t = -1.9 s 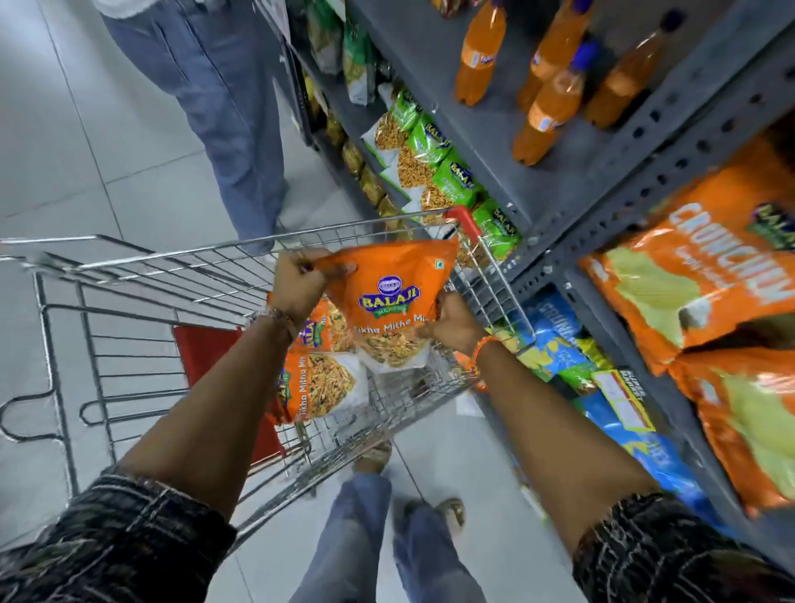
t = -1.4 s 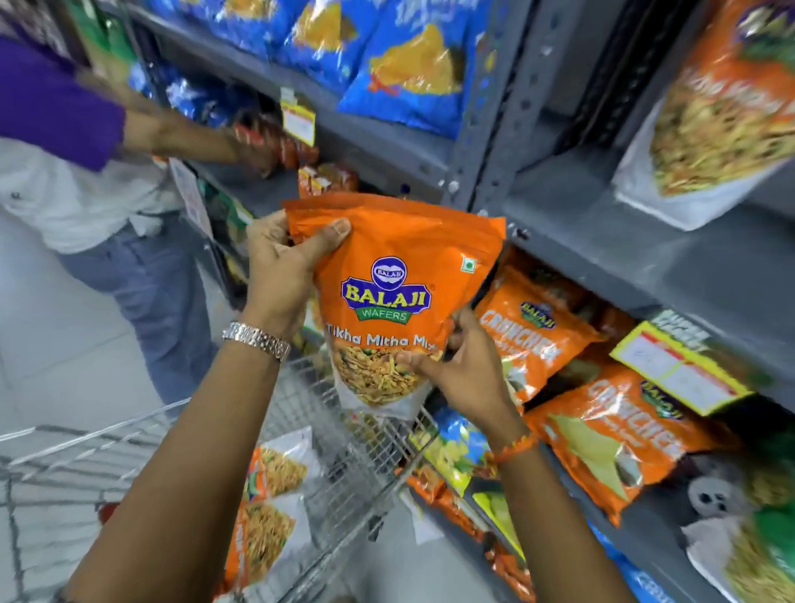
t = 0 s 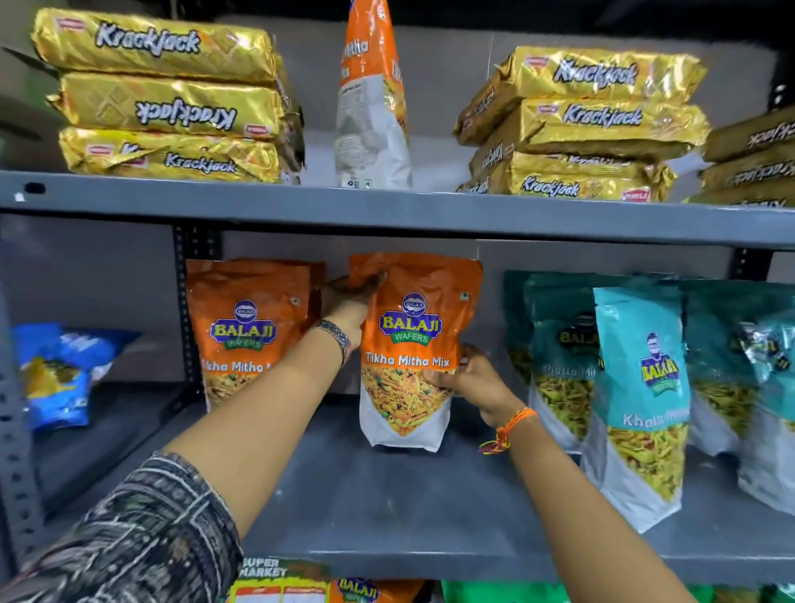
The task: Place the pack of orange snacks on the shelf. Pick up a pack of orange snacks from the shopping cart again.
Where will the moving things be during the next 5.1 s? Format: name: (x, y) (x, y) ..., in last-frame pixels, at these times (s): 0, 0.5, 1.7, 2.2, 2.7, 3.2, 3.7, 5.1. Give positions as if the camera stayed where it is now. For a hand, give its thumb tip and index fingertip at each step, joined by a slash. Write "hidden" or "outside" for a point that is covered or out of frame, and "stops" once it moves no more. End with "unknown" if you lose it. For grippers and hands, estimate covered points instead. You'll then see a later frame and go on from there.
orange Balaji Tikha Mitha Mix pack: (410, 351) (409, 357) hidden hidden hidden hidden hidden (443, 351)
orange Balaji Tikha Mitha Mix pack: outside outside outside outside outside outside outside (363, 392)
left hand: (391, 275)/(394, 287) (389, 293)/(380, 296) unknown
right hand: (423, 378)/(438, 356) (419, 385)/(443, 366) outside outside outside outside outside (346, 482)/(383, 423)

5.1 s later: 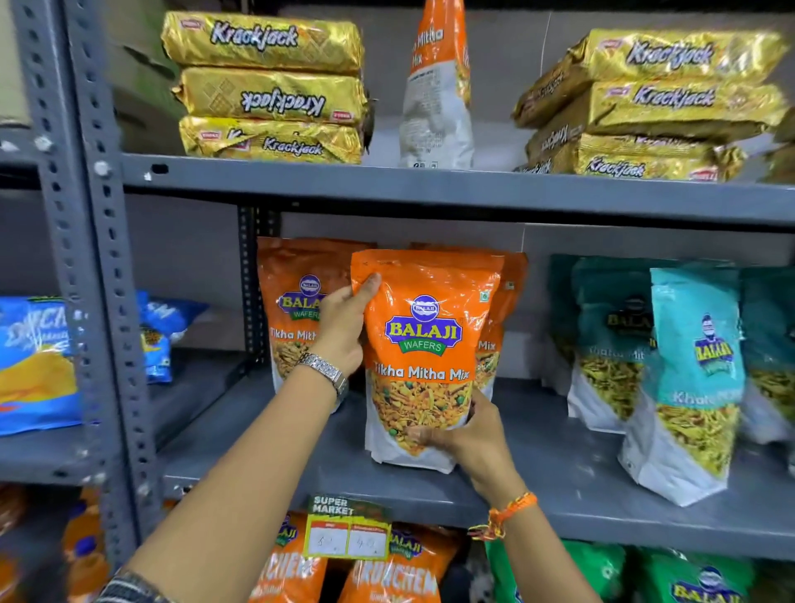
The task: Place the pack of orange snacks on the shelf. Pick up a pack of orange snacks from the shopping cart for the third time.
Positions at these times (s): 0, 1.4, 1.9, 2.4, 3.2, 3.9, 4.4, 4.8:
orange Balaji Tikha Mitha Mix pack: outside outside outside outside outside (61, 547) (428, 395) (567, 375)
left hand: (383, 279)/(384, 289) outside unknown
right hand: (407, 437)/(436, 390) outside outside outside outside outside/(177, 597) (435, 544)/(495, 482) (551, 473)/(598, 442)

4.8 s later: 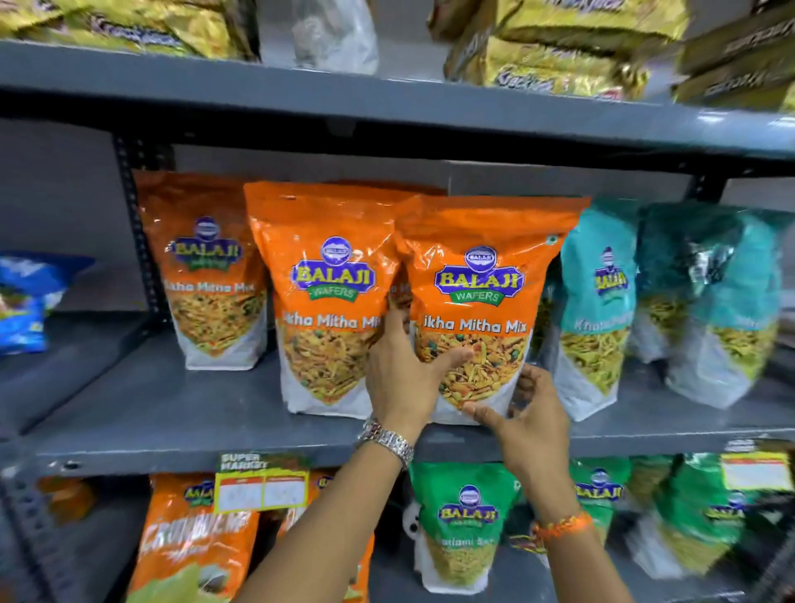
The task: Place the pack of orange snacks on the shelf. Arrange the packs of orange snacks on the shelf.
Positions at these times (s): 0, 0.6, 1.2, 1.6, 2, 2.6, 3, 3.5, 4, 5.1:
orange Balaji Tikha Mitha Mix pack: (330, 302) (330, 302) (330, 302) (330, 302) (330, 302) (330, 302) (330, 302) (291, 307) (182, 306) (176, 306)
orange Balaji Tikha Mitha Mix pack: (209, 274) (209, 274) (209, 274) (231, 278) (243, 278) (253, 278) (268, 267) stops
left hand: (478, 342)/(417, 311) (446, 364)/(403, 316) (198, 357)/(150, 321) (217, 347)/(195, 307) (218, 353)/(198, 310) (209, 342)/(182, 311) (287, 401)/(276, 326) (282, 392)/(262, 334) (178, 400)/(158, 343) (176, 399)/(158, 342)
right hand: (463, 405)/(507, 372) (465, 402)/(521, 352) (181, 356)/(210, 298) (203, 307)/(269, 288) (214, 305)/(253, 287) (197, 308)/(233, 282) (327, 369)/(371, 341) (319, 358)/(335, 335) (224, 324)/(244, 312) (235, 216)/(248, 218)

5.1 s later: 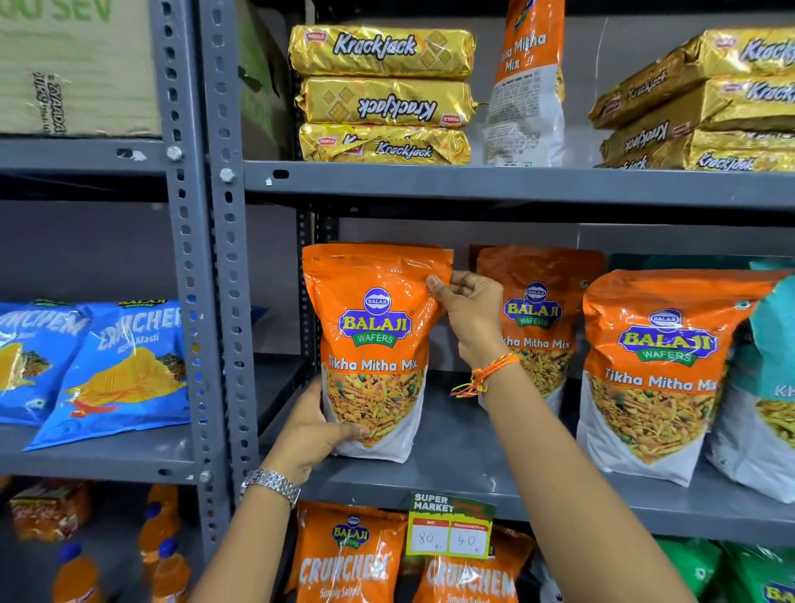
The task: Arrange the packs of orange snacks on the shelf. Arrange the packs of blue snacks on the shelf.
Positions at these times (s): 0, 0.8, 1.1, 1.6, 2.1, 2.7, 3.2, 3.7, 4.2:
orange Balaji Tikha Mitha Mix pack: (537, 333) (538, 333) (530, 333) (534, 331) (604, 337) stops
orange Balaji Tikha Mitha Mix pack: (658, 373) (659, 374) (651, 374) (647, 374) (613, 376) (553, 369) (540, 363) (533, 360) (531, 355)
left hand: (368, 437)/(350, 384) (531, 404)/(482, 356) (537, 405)/(502, 366) (545, 400)/(511, 366) (568, 440)/(528, 377) (524, 292)/(521, 295) (506, 260)/(507, 274) (504, 265)/(512, 279) (505, 281)/(507, 280)
right hand: (430, 279)/(435, 280) (612, 434)/(682, 409) (609, 455)/(703, 410) (623, 452)/(698, 397) (623, 452)/(652, 415) (582, 459)/(603, 417) (575, 455)/(601, 417) (576, 449)/(600, 411) (574, 451)/(600, 410)

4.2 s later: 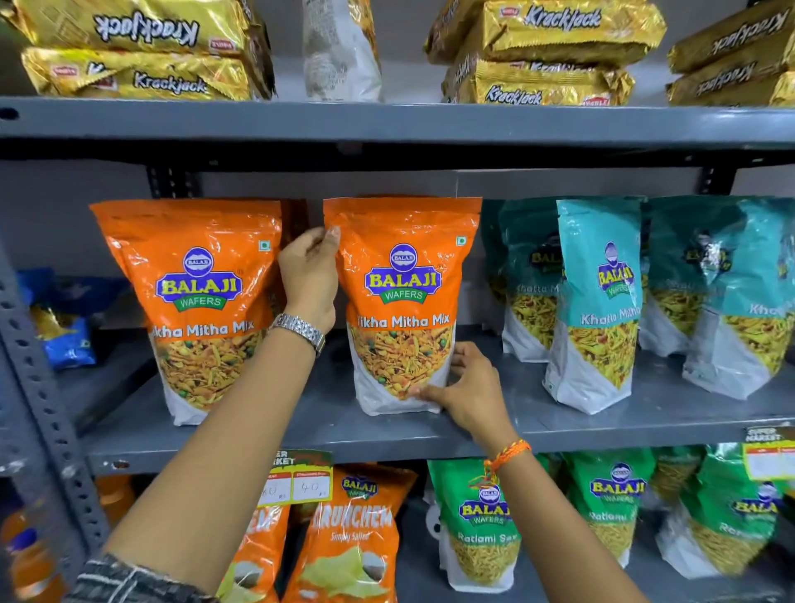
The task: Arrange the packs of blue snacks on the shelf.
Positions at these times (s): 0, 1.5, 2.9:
orange Balaji Tikha Mitha Mix pack: (401, 306) (347, 308) (347, 308)
teal Balaji Khatta Mitha Mix pack: (596, 305) (577, 300) (555, 304)
left hand: (337, 232)/(342, 231) (580, 398)/(557, 343) (757, 383)/(695, 326)
right hand: (408, 392)/(441, 352) (606, 382)/(615, 342) (766, 347)/(775, 329)

